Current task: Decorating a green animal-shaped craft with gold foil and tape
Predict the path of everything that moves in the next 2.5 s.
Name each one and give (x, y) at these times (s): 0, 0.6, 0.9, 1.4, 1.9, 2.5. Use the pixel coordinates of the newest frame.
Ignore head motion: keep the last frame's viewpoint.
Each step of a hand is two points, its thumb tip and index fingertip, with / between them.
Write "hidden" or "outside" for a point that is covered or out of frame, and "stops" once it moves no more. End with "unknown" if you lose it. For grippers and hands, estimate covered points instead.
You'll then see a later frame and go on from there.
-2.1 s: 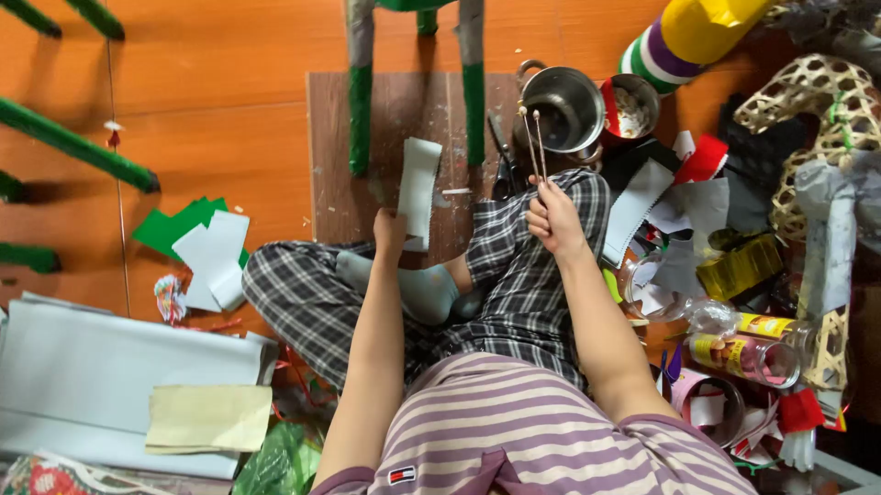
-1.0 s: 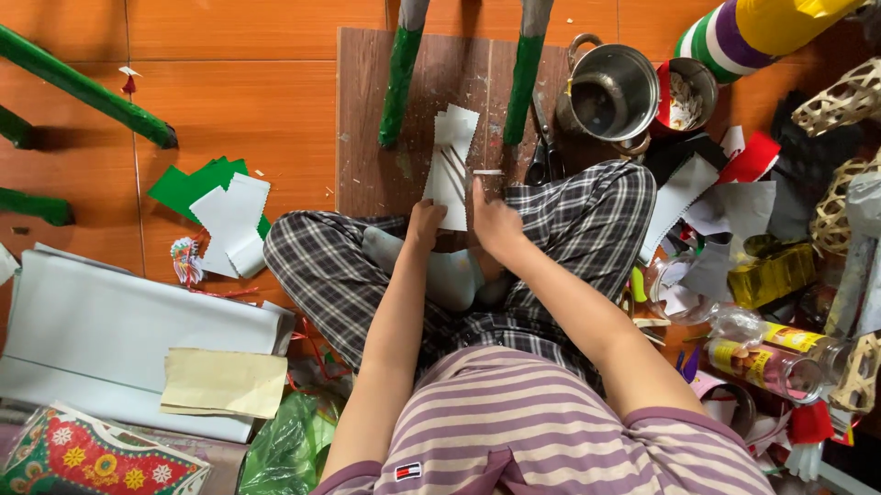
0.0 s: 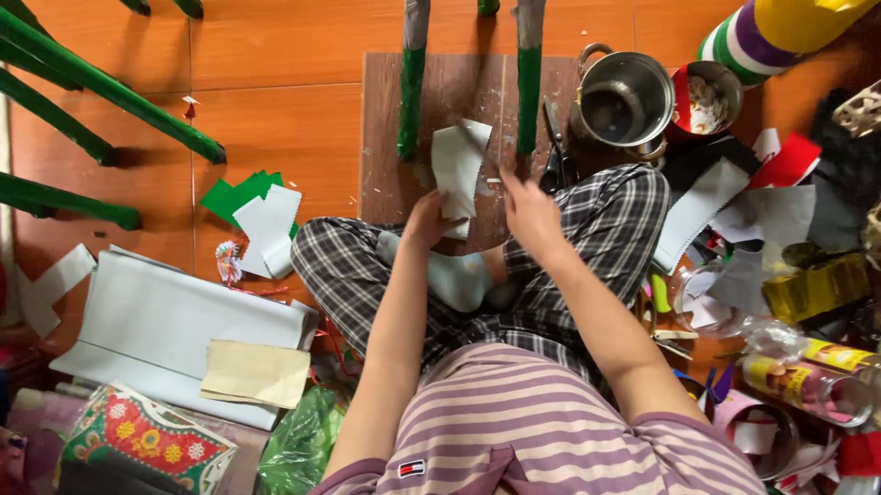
thin stick tongs for glue: (486, 155) (505, 176) (513, 191) (521, 182) hidden hidden
green foil strip with white back: (458, 168) (435, 150) (425, 149) (418, 146) (456, 150) (488, 93)
left hand: (469, 221)/(453, 198) (418, 145)/(420, 133) (407, 141)/(402, 132) (391, 136)/(376, 133) (429, 153)/(440, 144) (472, 134)/(456, 112)
right hand: (508, 200)/(499, 177) (536, 248)/(527, 218) (540, 243)/(538, 223) (536, 227)/(535, 211) (614, 137)/(621, 108) (548, 46)/(546, 47)

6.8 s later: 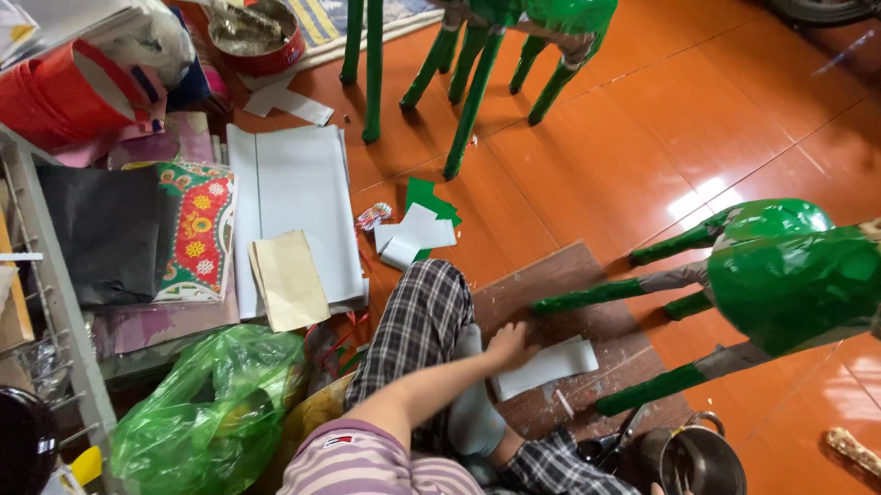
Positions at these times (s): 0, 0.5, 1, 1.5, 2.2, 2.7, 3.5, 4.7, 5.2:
thin stick tongs for glue: hidden (694, 494) (682, 480) (673, 478) (581, 447) (591, 390) (541, 424) hidden hidden
green foil strip with white back: (546, 368) (557, 370) (557, 378) (557, 376) (559, 383) (570, 383) (567, 375) (625, 383) (745, 398)
left hand: (539, 348)/(524, 336) (520, 382)/(523, 360) (521, 380)/(526, 376) (517, 376)/(525, 367) (518, 378)/(521, 366) (529, 406)/(530, 383) (544, 387)/(531, 373) (607, 363)/(617, 379) (690, 387)/(715, 359)

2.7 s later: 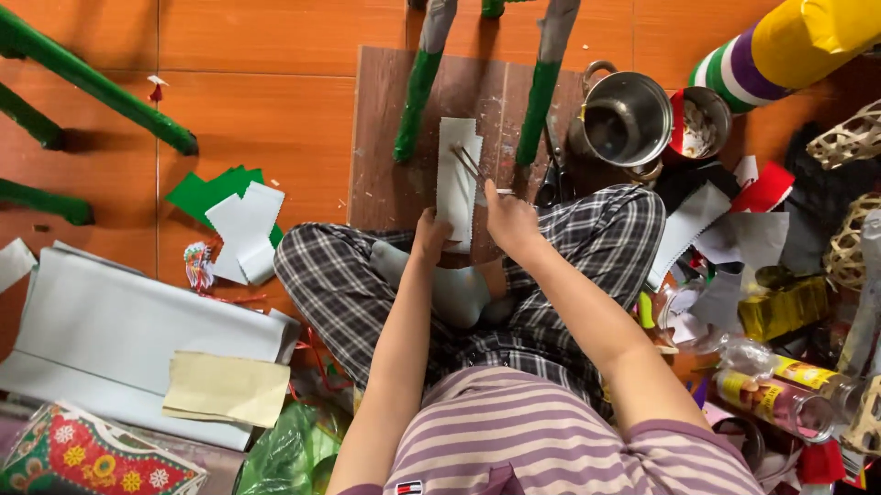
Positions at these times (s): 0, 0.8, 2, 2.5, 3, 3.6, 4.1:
thin stick tongs for glue: (471, 166) (463, 242) hidden hidden hidden hidden hidden
green foil strip with white back: (456, 179) (449, 174) (471, 147) (524, 81) outside outside outside
left hand: (451, 230)/(437, 210) (446, 204)/(432, 201) (446, 147)/(468, 147) (495, 110)/(484, 61) outside outside outside
right hand: (497, 212)/(489, 184) (502, 284)/(491, 262) (612, 154)/(619, 112) (573, 43)/(568, 33) outside outside outside

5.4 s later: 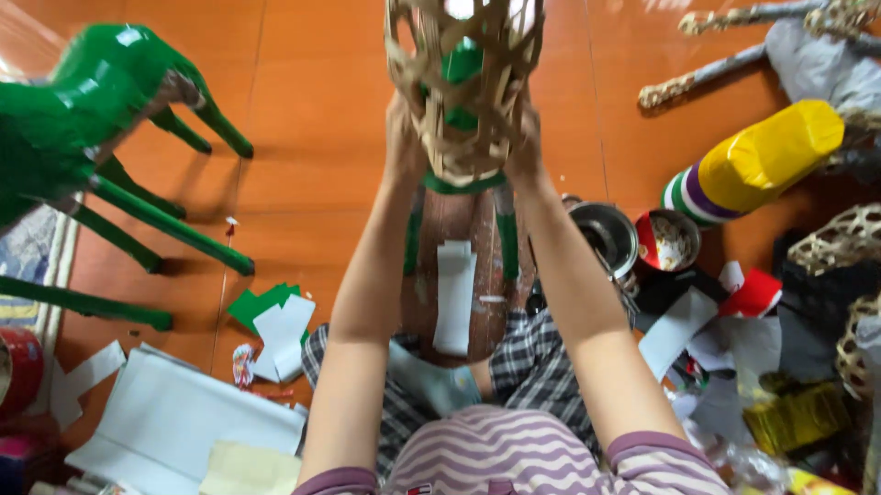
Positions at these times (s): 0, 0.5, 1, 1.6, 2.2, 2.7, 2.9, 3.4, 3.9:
thin stick tongs for glue: hidden (596, 267) (577, 275) (509, 320) (449, 304) (460, 332) (469, 356) (563, 298) (586, 272)
green foil strip with white back: (454, 298) (454, 298) (438, 296) (435, 295) (440, 297) (440, 302) (442, 300) (432, 297) (432, 303)
left hand: (408, 92)/(425, 63) (414, 300)/(403, 301) (437, 339)/(420, 327) (451, 334)/(432, 322) (428, 331)/(427, 337) (434, 330)/(441, 330) (444, 338)/(437, 339) (421, 317)/(424, 319) (429, 335)/(419, 321)
right hand: (507, 89)/(491, 72) (583, 295)/(601, 275) (586, 299)/(584, 295) (506, 344)/(504, 329) (466, 343)/(455, 314) (474, 362)/(472, 343) (481, 386)/(474, 364) (565, 351)/(563, 336) (432, 316)/(420, 314)

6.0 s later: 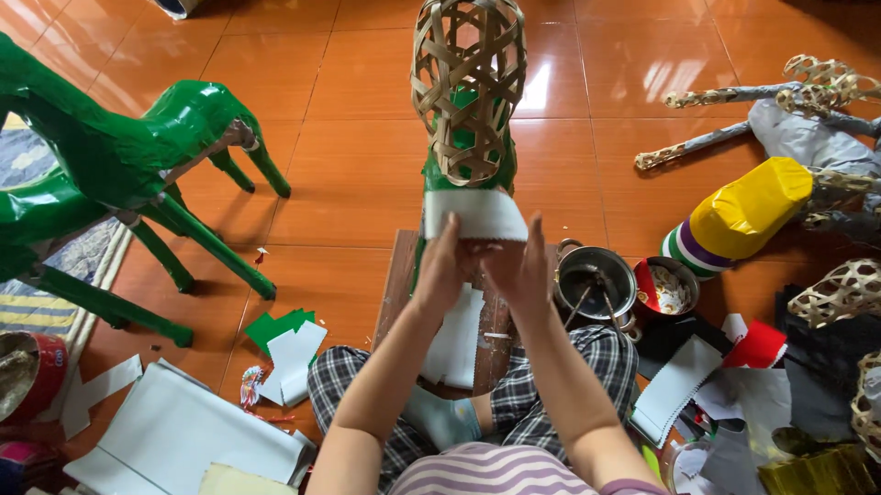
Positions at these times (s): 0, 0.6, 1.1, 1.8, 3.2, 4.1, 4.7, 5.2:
green paper horse with bare woven bamboo head: (468, 138) (468, 138) (471, 143) (458, 142) (466, 277) (453, 274) (447, 261) (441, 253)
green foil strip with white back: (474, 216) (464, 114) (464, 133) hidden (474, 370) (460, 358) (455, 344) (448, 338)
left hand: (452, 208)/(474, 226) (430, 111)/(448, 92) (421, 121)/(443, 128) (428, 139)/(448, 131) (448, 371)/(449, 365) (467, 345)/(453, 345) (447, 325)/(428, 328) (445, 332)/(424, 324)
right hand: (534, 203)/(506, 209) (538, 81)/(515, 80) (532, 102)/(518, 115) (532, 173)/(496, 177) (497, 383)/(505, 352) (498, 366)/(493, 347) (491, 347)/(493, 328) (457, 355)/(481, 324)

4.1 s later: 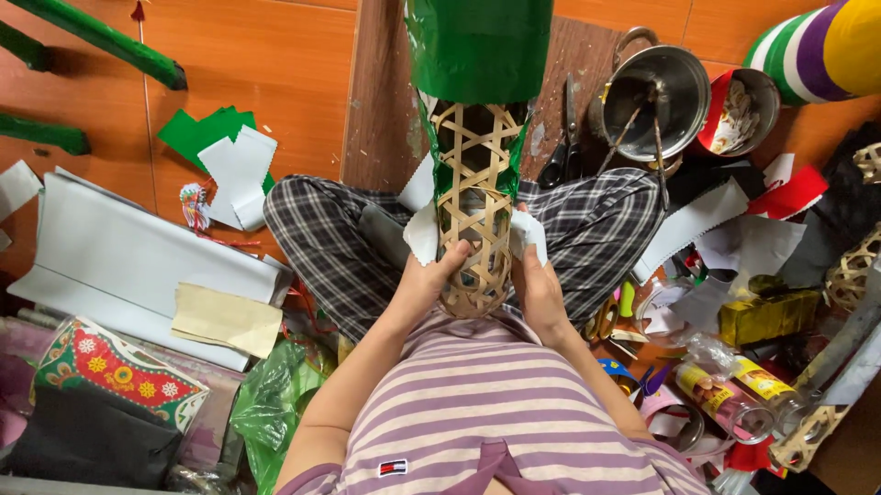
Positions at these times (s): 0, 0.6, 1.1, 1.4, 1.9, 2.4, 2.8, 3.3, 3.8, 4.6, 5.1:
green paper horse with bare woven bamboo head: (476, 96) (474, 84) (465, 71) (468, 50) (467, 33) (455, 37) (461, 48) (466, 44) (466, 48) stops
green foil strip with white back: (475, 231) (475, 225) (466, 220) (469, 221) (461, 208) (449, 206) (454, 205) (456, 210) stops
left hand: (495, 232)/(464, 206) (476, 222)/(433, 191) (469, 226)/(426, 182) (467, 224)/(429, 173) (453, 221)/(420, 162) (441, 227)/(407, 165) (446, 231)/(411, 168) (447, 238)/(411, 173) (446, 242)/(419, 174) (443, 236)/(424, 167) (461, 231)/(431, 164)
right hand: (527, 248)/(518, 211) (529, 237)/(526, 193) (485, 260)/(514, 191) (484, 266)/(509, 186) (502, 242)/(530, 193) (487, 244)/(520, 180) (487, 239)/(493, 194) (490, 234)/(467, 205) (494, 234)/(459, 209) (483, 238)/(474, 202) (482, 234)/(479, 206)

